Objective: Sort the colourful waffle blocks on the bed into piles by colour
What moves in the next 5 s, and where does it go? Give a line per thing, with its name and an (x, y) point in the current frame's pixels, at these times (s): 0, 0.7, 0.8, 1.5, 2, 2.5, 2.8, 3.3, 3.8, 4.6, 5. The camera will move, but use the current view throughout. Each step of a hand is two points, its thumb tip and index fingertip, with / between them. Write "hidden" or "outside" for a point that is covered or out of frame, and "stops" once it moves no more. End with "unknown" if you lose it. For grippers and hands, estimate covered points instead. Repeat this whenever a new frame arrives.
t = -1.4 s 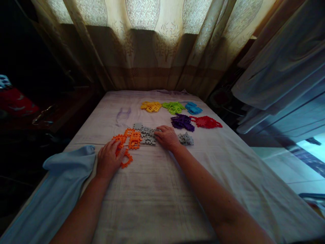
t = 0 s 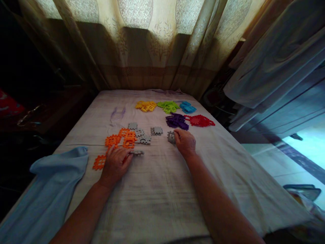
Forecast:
grey waffle block: (136, 153) (140, 153) (139, 154) (177, 134) hidden hidden hidden hidden hidden hidden hidden
grey waffle block: (144, 140) (144, 140) (144, 140) (144, 140) (144, 140) (141, 142) (141, 142) (173, 127) (176, 132) hidden hidden
left hand: (131, 155)/(132, 151) (133, 156)/(134, 152) (134, 156)/(135, 152) (132, 154)/(133, 152) (124, 151)/(126, 148) stops
right hand: (176, 133)/(173, 132) (147, 151)/(146, 148) (144, 155)/(143, 152) (182, 133)/(182, 129) (166, 134)/(164, 133) (143, 144)/(142, 140) (145, 144)/(144, 142) (176, 129)/(176, 129) (182, 131)/(181, 133) (154, 135)/(154, 134) (160, 131)/(160, 128)

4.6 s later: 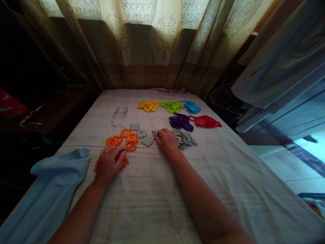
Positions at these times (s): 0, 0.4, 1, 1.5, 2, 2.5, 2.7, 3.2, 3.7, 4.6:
grey square waffle block: (159, 133) (163, 129) (182, 132) hidden hidden hidden hidden hidden hidden hidden
grey triangular waffle block: (154, 134) (154, 134) (154, 134) (154, 134) (157, 135) (184, 133) (183, 134) hidden hidden hidden
grey pentagon waffle block: (147, 140) (147, 140) (147, 140) (147, 140) (147, 140) (147, 140) (147, 140) (147, 140) (148, 142) (176, 137)
right hand: (156, 137)/(157, 135) (163, 132)/(163, 129) (183, 136)/(181, 129) (159, 138)/(156, 133) (159, 138)/(158, 136) (186, 135)/(186, 132) (186, 136)/(186, 134) (152, 142)/(153, 136) (149, 146)/(149, 142) (177, 137)/(176, 133)

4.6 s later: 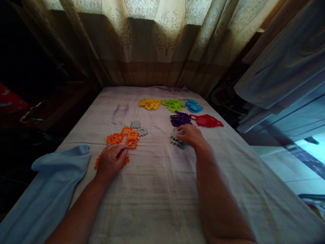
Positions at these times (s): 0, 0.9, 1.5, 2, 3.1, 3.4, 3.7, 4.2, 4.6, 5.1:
grey perforated waffle block: (142, 132) (141, 132) (144, 136) (167, 133) hidden hidden hidden hidden hidden hidden
grey square waffle block: (136, 125) (136, 125) (136, 125) (136, 125) (134, 125) (134, 125) (142, 123) (167, 133) hidden hidden
pile of grey waffle blocks: (180, 140) (180, 140) (180, 140) (180, 140) (180, 140) (180, 140) (180, 140) (180, 140) (194, 139) (212, 141)
right hand: (178, 135)/(177, 132) (143, 137)/(139, 127) (146, 141)/(148, 135) (169, 137)/(170, 130) (138, 129)/(134, 124) (137, 130)/(135, 125) (144, 127)/(145, 122) (164, 137)/(164, 129) (168, 136)/(170, 136) (185, 136)/(186, 135)

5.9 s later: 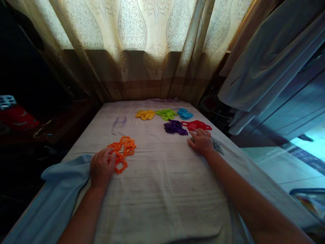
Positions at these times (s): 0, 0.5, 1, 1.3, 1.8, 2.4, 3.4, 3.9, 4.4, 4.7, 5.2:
pile of grey waffle blocks: (213, 145) (207, 143) stops
orange pentagon frame block: hidden hidden hidden (141, 149) (151, 139) (154, 137) (154, 137) (154, 137) hidden hidden hidden
orange triangular waffle block: hidden hidden hidden (133, 155) (133, 155) (133, 155) (131, 156) (148, 136) (154, 137) stops
orange square frame block: (120, 165) (124, 164) (131, 163) stops
orange square waffle block: (125, 141) (128, 139) (133, 138) (136, 137) stops
orange square grid block: (129, 148) (132, 147) (135, 145) (127, 140) stops
left hand: (114, 153)/(114, 149) (124, 146)/(121, 142) (130, 140)/(130, 136) (125, 136)/(128, 137) (103, 133)/(110, 132) stops
right hand: (189, 138)/(189, 133) (160, 147)/(157, 144) (145, 153)/(144, 143) (143, 155)/(142, 146) (151, 142)/(155, 141) (147, 146)/(149, 146) (136, 160)/(137, 159) (152, 142)/(152, 142) (159, 140)/(160, 140) (148, 146)/(145, 144) (143, 152)/(143, 152)

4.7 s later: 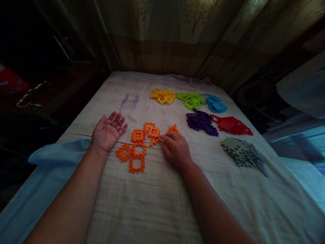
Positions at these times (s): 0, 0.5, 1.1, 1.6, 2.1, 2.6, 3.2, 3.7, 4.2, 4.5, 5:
orange triangular waffle block: (154, 141) (152, 146) (172, 131) (173, 133) (173, 133) (173, 133) hidden hidden hidden hidden hidden
orange square frame block: (137, 163) (137, 163) (137, 163) (137, 163) (137, 163) (138, 160) (163, 139) (176, 131) hidden hidden hidden
orange square frame block: (139, 149) (139, 149) (139, 149) (139, 149) (139, 149) (139, 149) (156, 135) (161, 135) (161, 135) (161, 137) (175, 131)
right hand: (163, 142)/(158, 137) (155, 149)/(155, 148) (176, 133)/(176, 134) (167, 138)/(167, 137) (140, 172)/(139, 157) (141, 166)/(143, 165) (159, 142)/(158, 142) (176, 135)/(178, 138) (161, 143)/(160, 139) (160, 143)/(160, 142) (172, 137)/(173, 138)

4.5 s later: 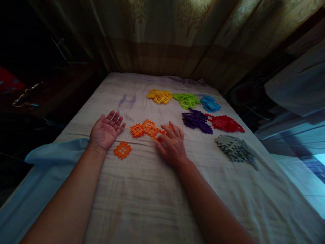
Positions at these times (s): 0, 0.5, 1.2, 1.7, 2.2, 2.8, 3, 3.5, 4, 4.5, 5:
orange square frame block: (158, 135) (172, 130) hidden hidden hidden hidden hidden hidden hidden hidden hidden
orange lattice waffle block: (151, 132) (151, 132) (151, 132) (152, 134) (158, 136) (159, 136) (159, 136) (161, 136) (161, 136) hidden hidden
orange square waffle block: (148, 125) (148, 125) (148, 125) (148, 125) (148, 125) (148, 125) (148, 125) (162, 120) (163, 125) stops
right hand: (157, 141)/(158, 140) (168, 135)/(170, 136) (161, 139)/(160, 134) (153, 143)/(153, 138) (156, 141)/(157, 141) (158, 134)/(157, 132) (150, 130)/(152, 124) (162, 124)/(164, 118) (162, 126)/(165, 123) (142, 130)/(145, 126) (134, 135)/(137, 132)

